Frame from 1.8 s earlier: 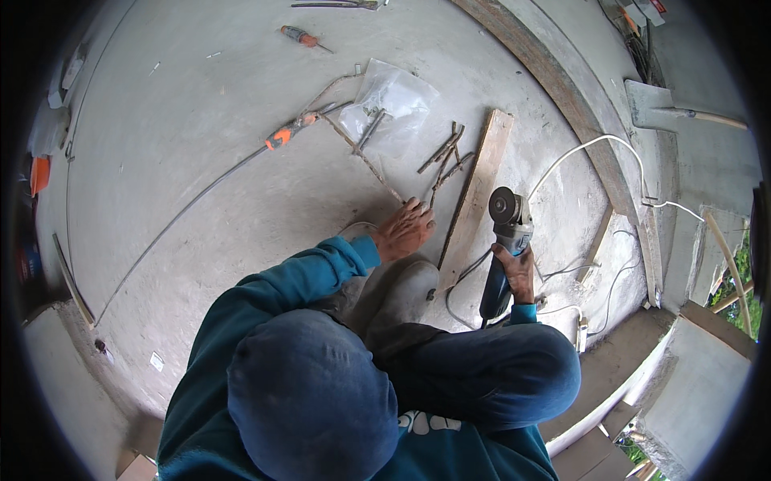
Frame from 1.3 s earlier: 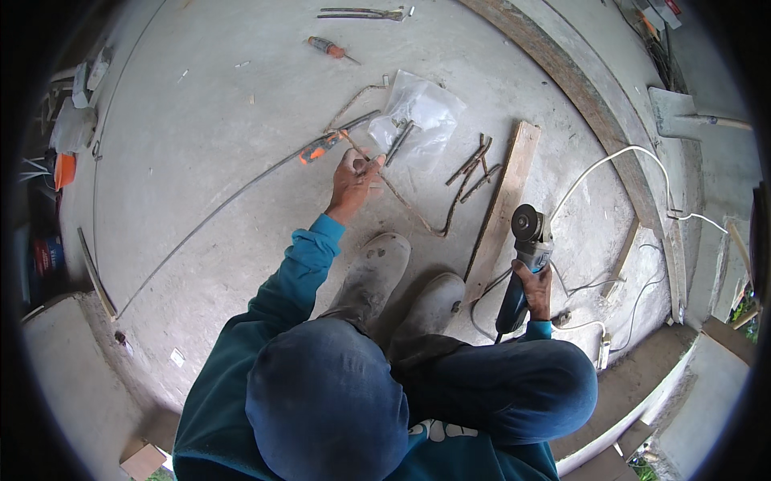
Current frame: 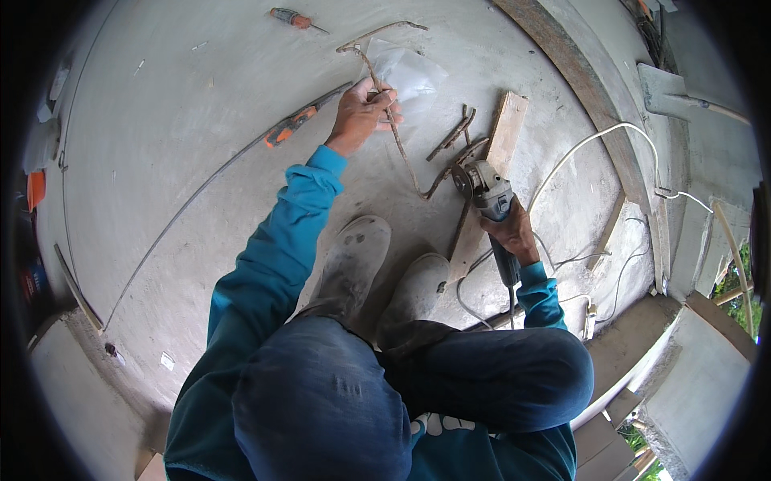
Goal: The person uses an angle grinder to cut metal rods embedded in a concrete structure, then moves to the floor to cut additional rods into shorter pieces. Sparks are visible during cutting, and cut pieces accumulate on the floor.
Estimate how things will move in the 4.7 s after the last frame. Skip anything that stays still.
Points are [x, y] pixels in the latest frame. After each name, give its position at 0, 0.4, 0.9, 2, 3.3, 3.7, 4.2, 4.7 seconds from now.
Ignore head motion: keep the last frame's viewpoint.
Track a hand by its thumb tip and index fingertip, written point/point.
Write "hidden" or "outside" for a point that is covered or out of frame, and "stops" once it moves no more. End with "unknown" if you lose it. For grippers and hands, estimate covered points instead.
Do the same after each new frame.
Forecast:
angle grinder: [498, 216] [490, 209] [490, 212] [494, 257] [500, 228] stops
long bent rebar rod: [392, 123] [395, 123] [404, 124] [436, 127] [448, 121] [445, 120] [449, 118] [453, 117]
left hand: [394, 92]/[392, 93] [400, 96]/[397, 96] [414, 101]/[411, 99] [434, 66]/[446, 85] [448, 77]/[455, 94] [447, 74]/[453, 91] [454, 74]/[460, 94] [456, 75]/[462, 95]
right hand: [479, 217]/[496, 196] [474, 212]/[492, 193] [473, 215]/[493, 197] [480, 256]/[495, 243] [480, 228]/[500, 214] stops

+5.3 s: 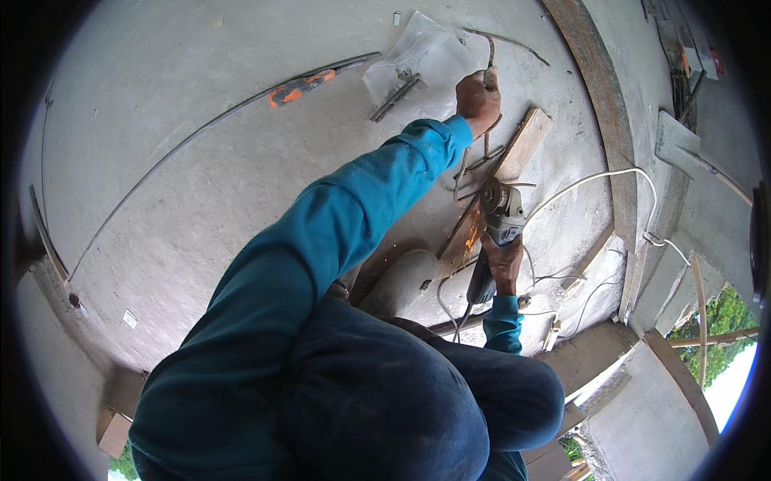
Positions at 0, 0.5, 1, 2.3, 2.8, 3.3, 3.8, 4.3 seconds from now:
angle grinder: [498, 234] [499, 238] [494, 238] [515, 245] [520, 263] [523, 276] [519, 277] [510, 278]
long bent rebar rod: [478, 114] [482, 115] [476, 112] [477, 111] [483, 118] [450, 148] [501, 89] [417, 95]
left hand: [497, 70]/[497, 91] [500, 69]/[497, 91] [498, 67]/[496, 88] [493, 64]/[491, 88] [512, 95]/[491, 111] [462, 148]/[441, 156] [532, 57]/[506, 83] [411, 77]/[409, 81]
right hand: [483, 231]/[502, 219] [482, 236]/[504, 224] [477, 236]/[499, 223] [501, 240]/[515, 229] [519, 255]/[514, 253] [527, 268]/[520, 263] [522, 269]/[513, 266] [514, 269]/[508, 265]

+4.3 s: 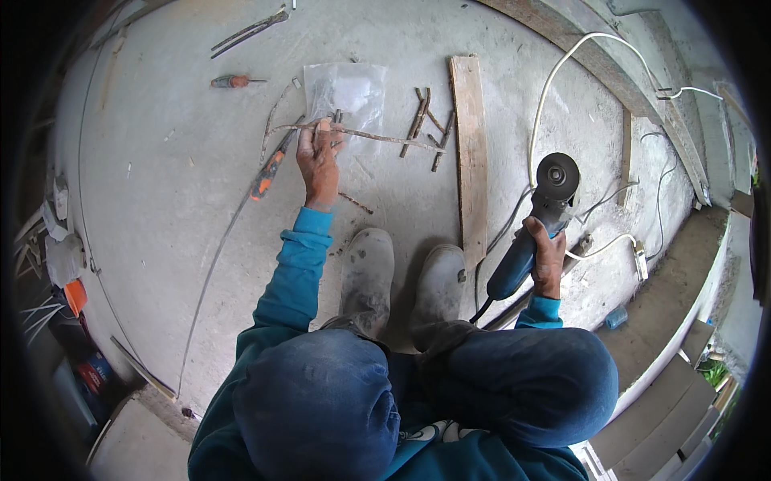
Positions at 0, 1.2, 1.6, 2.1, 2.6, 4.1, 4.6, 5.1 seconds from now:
angle grinder: [537, 228] [507, 214] [512, 203] [512, 197] stops
long bent rebar rod: [340, 130] [377, 167] [377, 165] [374, 166] [372, 166] stops
left hand: [320, 123]/[330, 123] [403, 168]/[400, 161] stops
right hand: [532, 217]/[532, 217] [491, 214]/[501, 202] [496, 204]/[507, 190] [496, 198]/[506, 181] stops

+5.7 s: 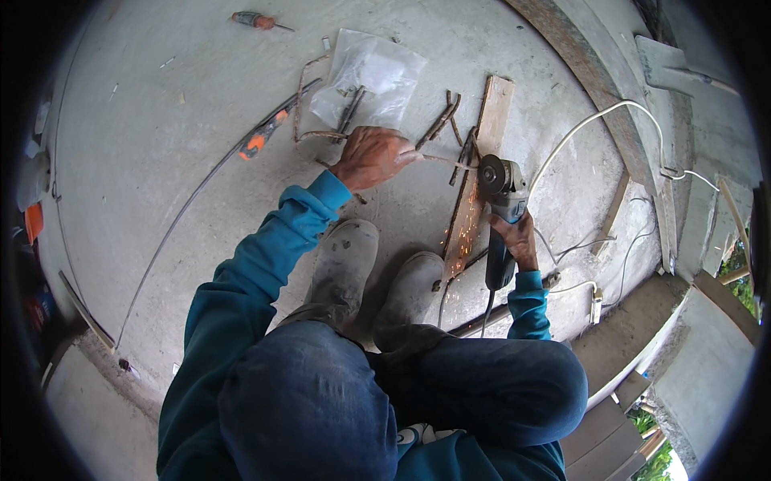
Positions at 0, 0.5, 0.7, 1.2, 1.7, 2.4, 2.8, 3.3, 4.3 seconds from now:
angle grinder: [506, 216] [506, 215] [505, 214] [506, 213] [510, 211] [546, 242] [531, 248] [512, 247] [499, 238]
long bent rebar rod: [382, 146] [382, 145] [381, 145] [379, 145] [385, 150] [346, 171] [337, 176] [331, 166] [358, 181]
left hand: [415, 158]/[406, 153] [415, 157]/[406, 154] [418, 157]/[406, 153] [419, 157]/[408, 152] [423, 164]/[410, 158] [397, 174]/[371, 173] [387, 169]/[375, 170] [382, 157]/[376, 128] [361, 189]/[368, 170]
right hand: [488, 218]/[498, 201] [488, 215]/[496, 201] [488, 214]/[497, 200] [489, 214]/[498, 199] [489, 213]/[498, 197] [545, 233]/[546, 227] [530, 241]/[527, 239] [509, 242]/[510, 234] [490, 234]/[492, 227]

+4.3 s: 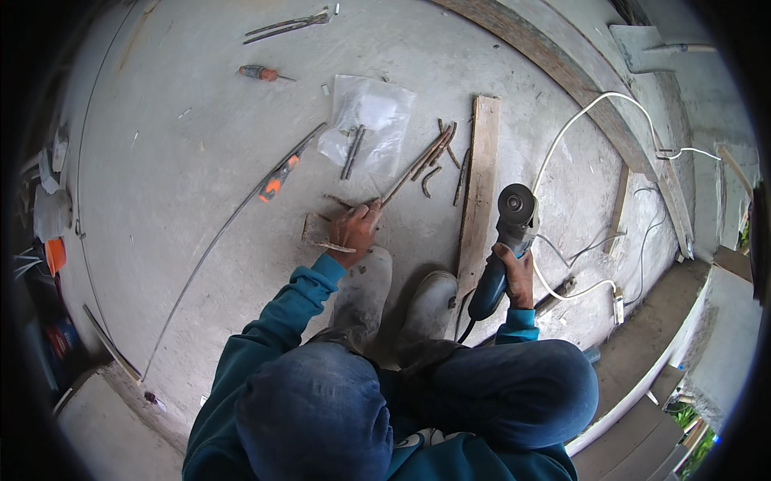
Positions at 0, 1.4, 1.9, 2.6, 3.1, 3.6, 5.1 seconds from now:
angle grinder: [506, 250] [469, 197] [464, 197] [496, 204] [500, 236] stops
long bent rebar rod: [369, 213] [367, 213] [367, 216] [383, 220] [399, 213] stops
left hand: [373, 220]/[377, 202] [371, 225]/[379, 203] [370, 225]/[376, 203] [383, 227]/[392, 208] [408, 226]/[412, 210] [412, 223]/[406, 213] [416, 218]/[405, 217]
right hand: [496, 247]/[499, 242] [452, 202]/[464, 176] [448, 204]/[459, 178] [478, 207]/[486, 187] [483, 241]/[498, 222] [480, 238]/[494, 215] [486, 237]/[497, 215]

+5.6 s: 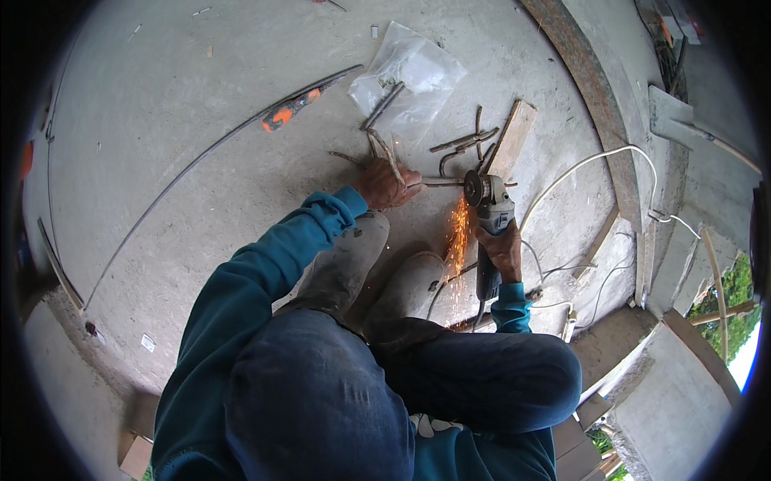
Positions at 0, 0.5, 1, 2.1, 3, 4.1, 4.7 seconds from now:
angle grinder: [494, 228] [484, 225] [508, 250] [529, 398] [484, 447] outside outside
long bent rebar rod: [407, 183] [394, 177] [398, 161] [644, 185] [674, 221] [619, 251] [619, 251]
white power strip with cord: [569, 326] [569, 326] [569, 326] [569, 326] [569, 326] [569, 326] [529, 361]
left hand: [420, 190]/[408, 185] [409, 187]/[400, 180] [421, 171]/[411, 166] [662, 227]/[660, 214] [690, 261]/[681, 250] [508, 292]/[516, 270] [425, 384]/[433, 373]
right hand: [476, 227]/[490, 213] [467, 228]/[488, 211] [498, 246]/[507, 236] [540, 403]/[539, 388] [496, 456]/[493, 443] outside outside

